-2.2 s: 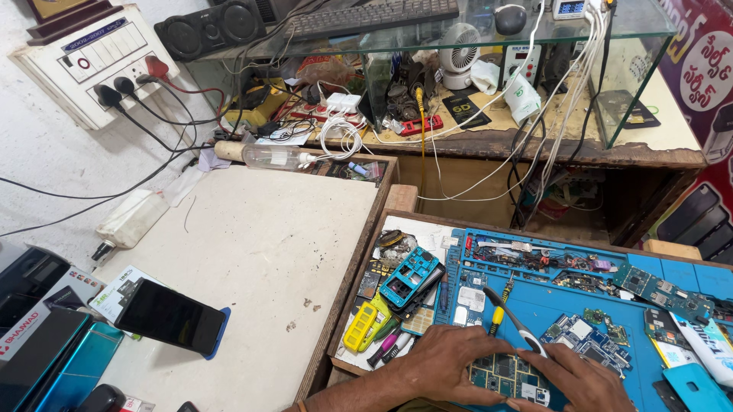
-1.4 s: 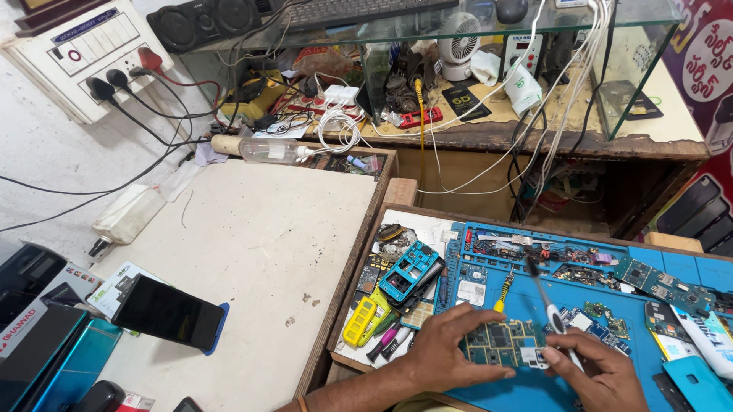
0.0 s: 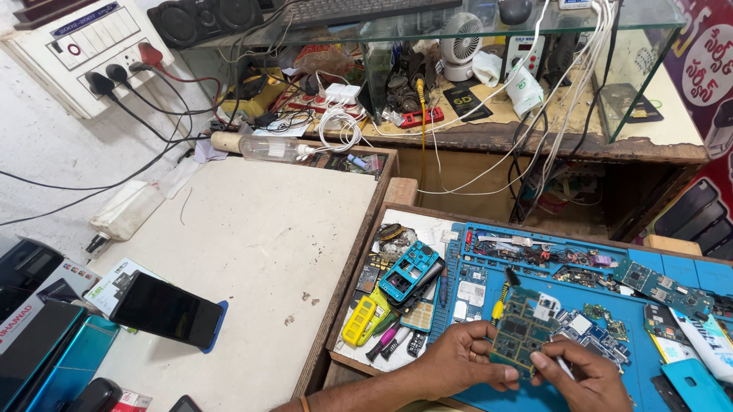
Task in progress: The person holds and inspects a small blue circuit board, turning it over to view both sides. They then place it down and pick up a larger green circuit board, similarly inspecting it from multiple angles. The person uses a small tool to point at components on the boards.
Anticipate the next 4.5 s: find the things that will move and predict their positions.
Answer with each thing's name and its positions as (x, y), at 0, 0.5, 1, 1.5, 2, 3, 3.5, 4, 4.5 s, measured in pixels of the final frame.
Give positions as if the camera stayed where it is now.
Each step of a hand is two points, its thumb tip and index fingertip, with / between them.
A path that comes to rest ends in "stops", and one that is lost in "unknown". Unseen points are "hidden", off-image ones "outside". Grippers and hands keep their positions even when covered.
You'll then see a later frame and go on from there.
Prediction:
green circuit board with gold-edged chips: (525, 327) (513, 341) (509, 345) (510, 349) (510, 348) (513, 343) stops
white and grey toothbrush with dark bristles: (544, 333) (537, 338) (535, 343) stops
left hand: (508, 374)/(511, 351) (510, 390)/(519, 356) (511, 392)/(516, 362) (511, 396)/(512, 361) (512, 397)/(515, 358) (508, 366)/(510, 348) (510, 377)/(516, 353) (494, 334)/(493, 326) (491, 330)/(491, 327)
right hand: (540, 360)/(536, 357) (533, 366)/(528, 361) (531, 369)/(527, 366) stops

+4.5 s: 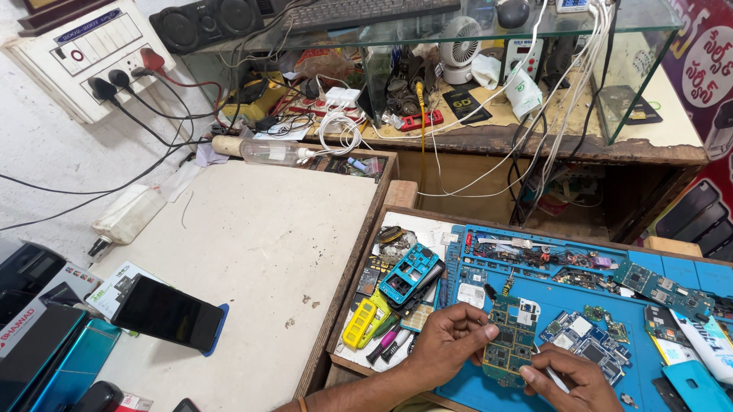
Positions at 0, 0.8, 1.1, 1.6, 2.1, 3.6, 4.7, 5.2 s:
green circuit board with gold-edged chips: (510, 340) (508, 342) (510, 337) (508, 317) (510, 318) (512, 327) (514, 342) (524, 338)
left hand: (491, 331)/(490, 328) (490, 329)/(490, 331) (487, 326)/(492, 325) (488, 333)/(488, 305) (493, 342)/(489, 301) (481, 318)/(493, 323) (488, 331)/(493, 314) (504, 358)/(502, 307)
right hand: (529, 370)/(528, 372) (525, 368)/(526, 371) (529, 368)/(525, 365) (532, 367)/(528, 363) (530, 368)/(527, 363) (538, 362)/(530, 357) (523, 372)/(521, 369) (522, 366)/(516, 350)

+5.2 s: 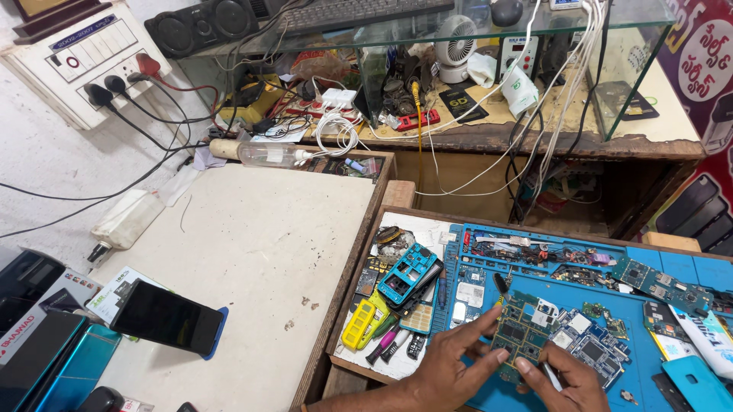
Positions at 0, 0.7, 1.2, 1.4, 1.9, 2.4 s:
left hand: (502, 356)/(499, 305) (508, 372)/(505, 311) (497, 354)/(500, 318) (500, 354)/(506, 316) (511, 404)/(509, 319) (494, 383)/(503, 318)
right hand: (521, 364)/(515, 348) (523, 363)/(519, 340) (521, 364)/(515, 342) (520, 364)/(516, 342) (510, 375)/(511, 353) (506, 391)/(515, 374)

